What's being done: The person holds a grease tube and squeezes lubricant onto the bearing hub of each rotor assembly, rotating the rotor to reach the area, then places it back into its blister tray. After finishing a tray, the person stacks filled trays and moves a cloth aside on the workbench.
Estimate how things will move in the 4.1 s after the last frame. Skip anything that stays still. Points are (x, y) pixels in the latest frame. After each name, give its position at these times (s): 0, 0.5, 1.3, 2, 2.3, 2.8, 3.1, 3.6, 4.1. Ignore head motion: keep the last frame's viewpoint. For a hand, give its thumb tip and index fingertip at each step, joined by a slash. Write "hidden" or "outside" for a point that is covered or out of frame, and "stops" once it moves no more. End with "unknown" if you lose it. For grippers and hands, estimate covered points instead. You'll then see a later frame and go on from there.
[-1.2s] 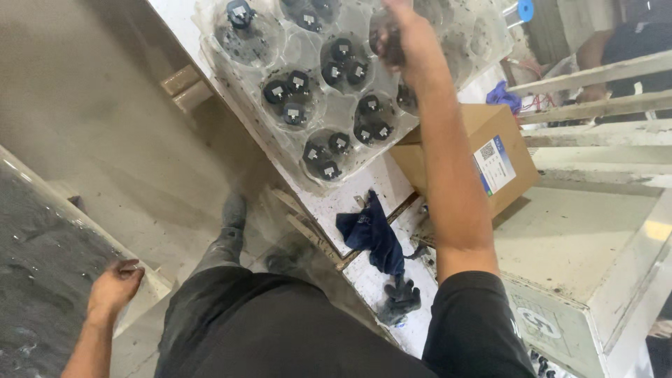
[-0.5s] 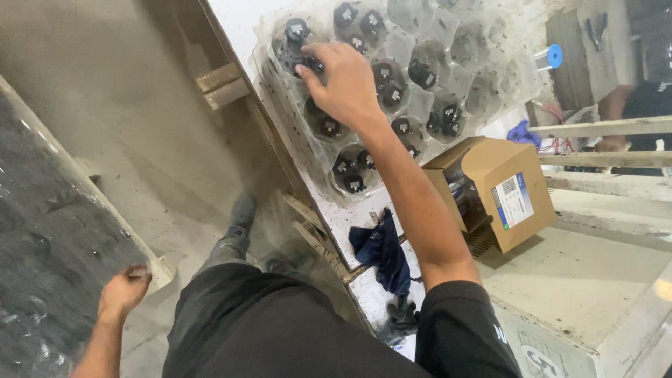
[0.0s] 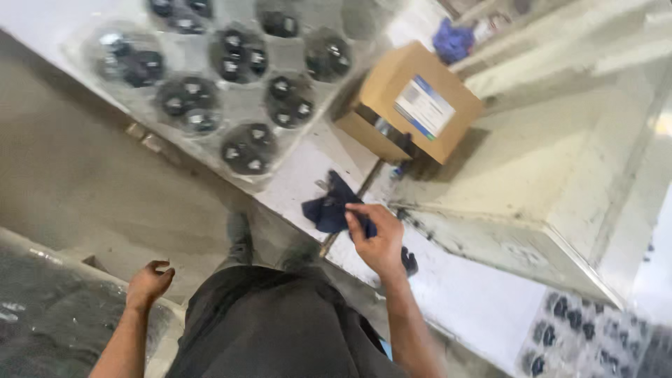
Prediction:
black rotor parts: hidden hidden hidden (444, 289) (385, 288) (340, 191) (307, 119) outside hidden
left hand: (187, 260)/(176, 251) (261, 241)/(254, 228) (262, 257)/(250, 246) (259, 243)/(256, 233) (219, 239)/(210, 227) (141, 306)/(130, 303) (136, 319)/(128, 316) (183, 251)/(173, 242) (260, 227)/(262, 218)
right hand: (349, 214)/(352, 207) (481, 306)/(478, 303) (435, 222)/(446, 207) (445, 272)/(438, 276) (370, 265)/(364, 266) (245, 4)/(254, 16) unknown

